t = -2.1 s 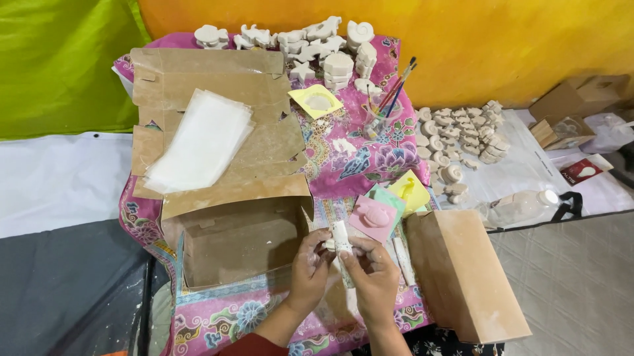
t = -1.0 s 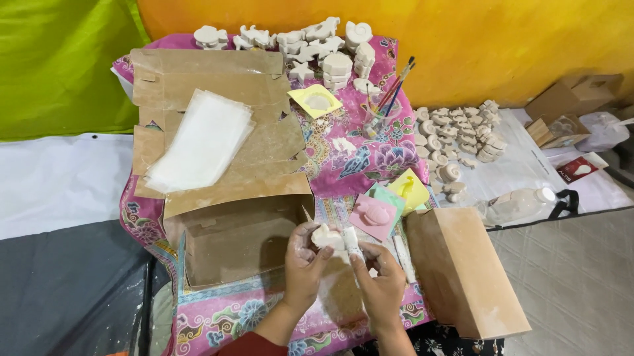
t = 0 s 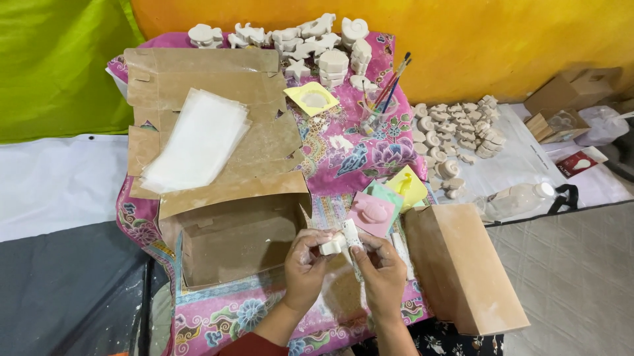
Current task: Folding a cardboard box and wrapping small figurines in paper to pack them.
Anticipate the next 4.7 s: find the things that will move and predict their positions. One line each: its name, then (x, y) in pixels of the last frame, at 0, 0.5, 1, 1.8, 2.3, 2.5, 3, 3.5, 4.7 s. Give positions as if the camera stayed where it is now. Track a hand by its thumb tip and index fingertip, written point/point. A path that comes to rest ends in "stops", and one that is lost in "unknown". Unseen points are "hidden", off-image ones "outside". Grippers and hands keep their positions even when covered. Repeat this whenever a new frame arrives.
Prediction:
flat white sanding stick: (354, 245) (355, 240) (358, 241) (351, 243) (352, 242) (354, 241) (364, 250) (367, 255) (357, 251)
left hand: (328, 252)/(329, 240) (334, 252)/(330, 240) (335, 250)/(328, 235) (336, 248)/(328, 233) (334, 246)/(322, 233) (333, 246)/(320, 235) (333, 250)/(319, 236) (341, 255)/(336, 244) (342, 257)/(342, 240)
right hand: (355, 249)/(360, 235) (354, 247)/(361, 239) (356, 248)/(362, 240) (348, 251)/(352, 244) (350, 248)/(356, 241) (352, 248)/(359, 240) (365, 247)/(368, 237) (366, 250)/(364, 252) (354, 255)/(352, 242)

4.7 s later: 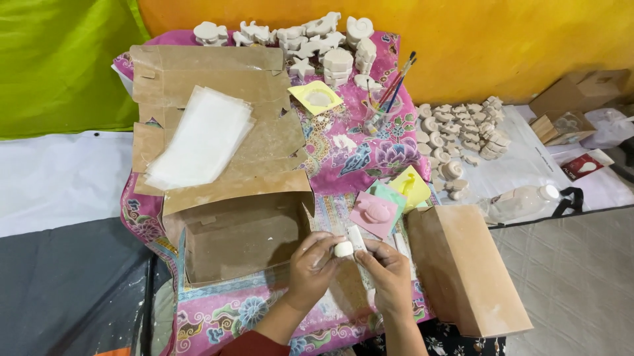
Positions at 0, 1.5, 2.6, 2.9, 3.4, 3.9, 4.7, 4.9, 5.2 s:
small white plaster figurine: (344, 248) (336, 247) (334, 244) (333, 244) (330, 250) (331, 250) (335, 253) (330, 252) (331, 251)
right hand: (357, 253)/(355, 240) (353, 253)/(354, 235) (360, 254)/(366, 234) (361, 249)/(367, 228) (350, 258)/(357, 236) (352, 254)/(360, 235) stops

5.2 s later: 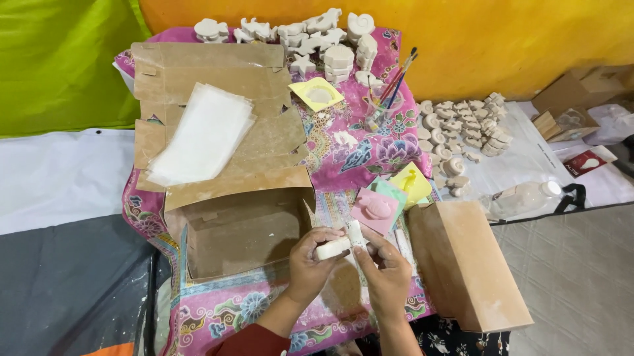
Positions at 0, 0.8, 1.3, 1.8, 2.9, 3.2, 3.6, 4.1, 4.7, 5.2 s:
small white plaster figurine: (332, 248) (332, 247) (336, 247) (337, 248) (336, 247) (335, 246) (342, 245) stops

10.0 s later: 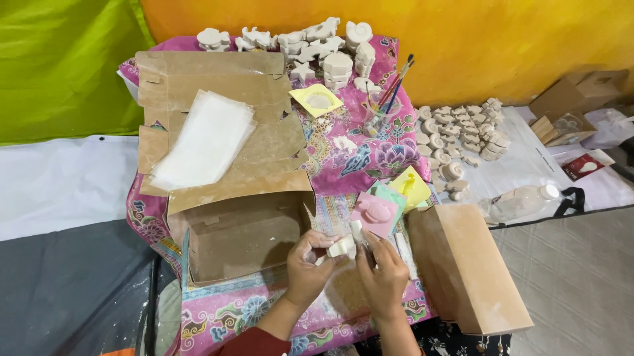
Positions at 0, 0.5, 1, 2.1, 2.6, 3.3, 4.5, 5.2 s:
small white plaster figurine: (341, 248) (335, 247) (335, 247) (334, 239) (341, 243) (335, 237) (341, 239) (333, 237)
flat white sanding stick: (361, 241) (357, 239) (361, 242) (359, 248) (367, 247) (355, 251) (357, 251) (349, 250)
left hand: (345, 255)/(333, 245) (342, 252)/(330, 246) (345, 252)/(332, 245) (334, 246)/(317, 234) (345, 252)/(336, 234) (336, 245)/(334, 227) (336, 248)/(342, 227) (341, 247)/(347, 232)
right hand: (359, 247)/(366, 232) (357, 246)/(356, 232) (364, 248)/(364, 234) (360, 248)/(357, 241) (367, 244)/(364, 241) (354, 249)/(355, 243) (356, 254)/(363, 236) (347, 257)/(357, 238)

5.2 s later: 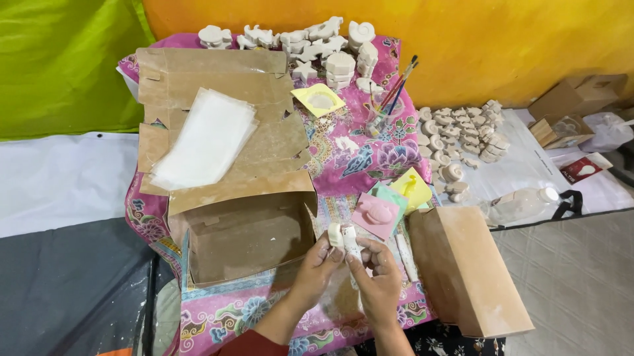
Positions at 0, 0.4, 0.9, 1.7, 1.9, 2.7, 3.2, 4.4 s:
small white plaster figurine: (336, 238) (339, 240) (343, 241) (335, 241) (331, 237) (333, 237) (330, 237) (343, 252)
flat white sanding stick: (352, 251) (356, 251) (361, 249) (360, 252) (354, 264) (368, 264) (361, 256) (359, 250)
left hand: (344, 248)/(349, 233) (348, 255)/(338, 232) (348, 256)/(341, 241) (340, 252)/(330, 233) (336, 250)/(328, 232) (335, 248)/(328, 232) (330, 245)/(326, 230) (348, 259)/(346, 242)
right hand: (349, 259)/(359, 240) (356, 259)/(363, 240) (361, 260)/(367, 241) (361, 264)/(369, 242) (356, 273)/(358, 255) (369, 271)/(369, 255) (362, 263)/(364, 246) (363, 259)/(364, 242)

